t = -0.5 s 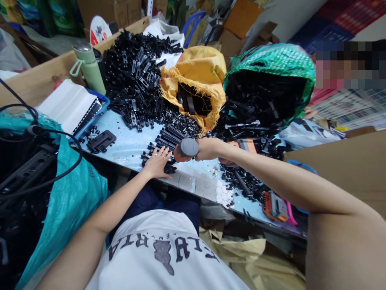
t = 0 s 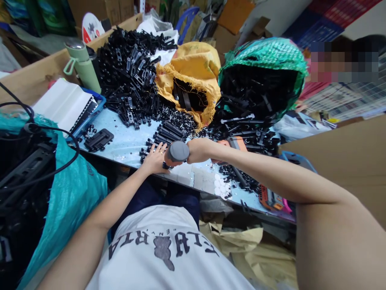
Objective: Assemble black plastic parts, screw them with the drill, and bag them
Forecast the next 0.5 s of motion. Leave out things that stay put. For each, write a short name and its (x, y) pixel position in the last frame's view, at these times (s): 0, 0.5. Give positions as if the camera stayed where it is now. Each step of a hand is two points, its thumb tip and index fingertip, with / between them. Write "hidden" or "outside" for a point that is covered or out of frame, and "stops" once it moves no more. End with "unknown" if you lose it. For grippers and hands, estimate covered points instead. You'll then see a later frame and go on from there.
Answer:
orange and grey cordless drill: (183, 153) (216, 171)
right hand: (189, 162)/(189, 158) (213, 180)/(210, 172)

